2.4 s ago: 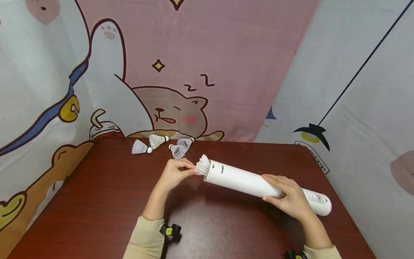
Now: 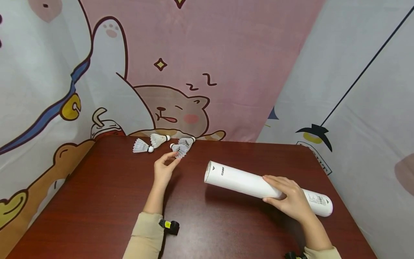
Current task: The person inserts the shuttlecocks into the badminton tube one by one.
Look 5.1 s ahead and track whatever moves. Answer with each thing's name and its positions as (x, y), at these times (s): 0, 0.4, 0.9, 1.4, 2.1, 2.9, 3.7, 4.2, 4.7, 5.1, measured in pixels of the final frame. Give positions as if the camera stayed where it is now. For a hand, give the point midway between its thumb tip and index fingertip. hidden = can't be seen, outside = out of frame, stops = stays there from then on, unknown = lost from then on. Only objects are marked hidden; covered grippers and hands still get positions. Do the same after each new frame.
white shuttlecock: (179, 150) (179, 150) (179, 150) (178, 150) (178, 158) (183, 161) (194, 169) (202, 172) (206, 174) hidden
left hand: (182, 157) (176, 154) (179, 151) (177, 151) (173, 155) (178, 156) (193, 161) (203, 165) (212, 170) (213, 170)

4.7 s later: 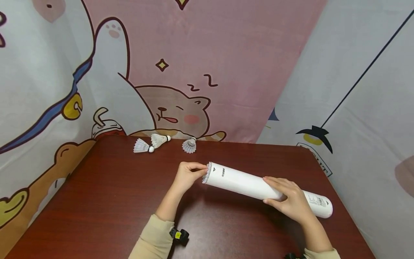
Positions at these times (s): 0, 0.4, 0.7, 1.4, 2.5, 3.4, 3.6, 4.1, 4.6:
white shuttlecock: (190, 145) (190, 145) (190, 145) (190, 145) (190, 145) (191, 147) (190, 150) (187, 154) (189, 159)
left hand: (212, 170) (213, 170) (213, 171) (198, 159) (186, 145) (188, 145) (186, 147) (183, 153) (185, 156)

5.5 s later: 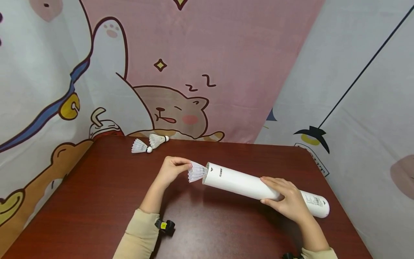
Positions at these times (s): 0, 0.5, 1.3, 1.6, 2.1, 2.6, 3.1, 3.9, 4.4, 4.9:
white shuttlecock: (141, 147) (141, 147) (141, 147) (141, 147) (141, 147) (141, 147) (141, 147) (141, 147) (141, 151) (149, 159)
left hand: (196, 165) (204, 168) (210, 172) (211, 172) (198, 163) (162, 154) (137, 151) (136, 148) (139, 152) (146, 159)

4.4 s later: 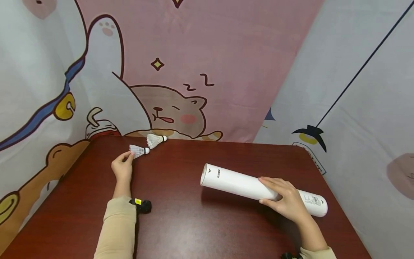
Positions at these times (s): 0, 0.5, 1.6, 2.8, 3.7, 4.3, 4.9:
white shuttlecock: (138, 151) (147, 159) (195, 172) hidden hidden hidden hidden
left hand: (136, 152) (144, 160) (192, 174) (210, 177) (206, 175) (172, 157) (157, 148)

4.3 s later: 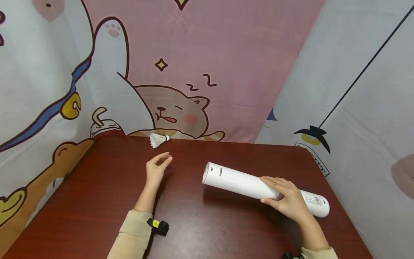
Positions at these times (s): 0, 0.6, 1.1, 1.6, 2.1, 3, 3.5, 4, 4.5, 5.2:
cream white shuttlecock: (158, 140) (158, 140) (159, 139) (160, 139) (162, 142) (172, 152) (184, 154) (193, 156) (201, 163) (204, 168)
left hand: (174, 156) (160, 148) (159, 144) (161, 144) (160, 146) (168, 158) (180, 160) (188, 163) (197, 170) (205, 177)

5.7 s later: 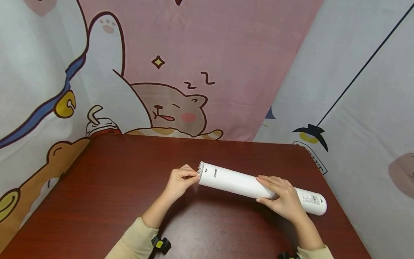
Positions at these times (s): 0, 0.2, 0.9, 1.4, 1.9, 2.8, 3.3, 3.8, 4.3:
white badminton tube: (263, 189) (261, 190) (259, 192) (259, 191) (260, 190) (271, 186) (279, 188) (285, 191) (286, 192)
left hand: (205, 178) (204, 179) (206, 182) (206, 183) (204, 181) (192, 170) (186, 166) (176, 171) (171, 171)
right hand: (262, 191) (261, 191) (258, 193) (259, 193) (260, 191) (269, 186) (274, 185) (277, 185) (277, 186)

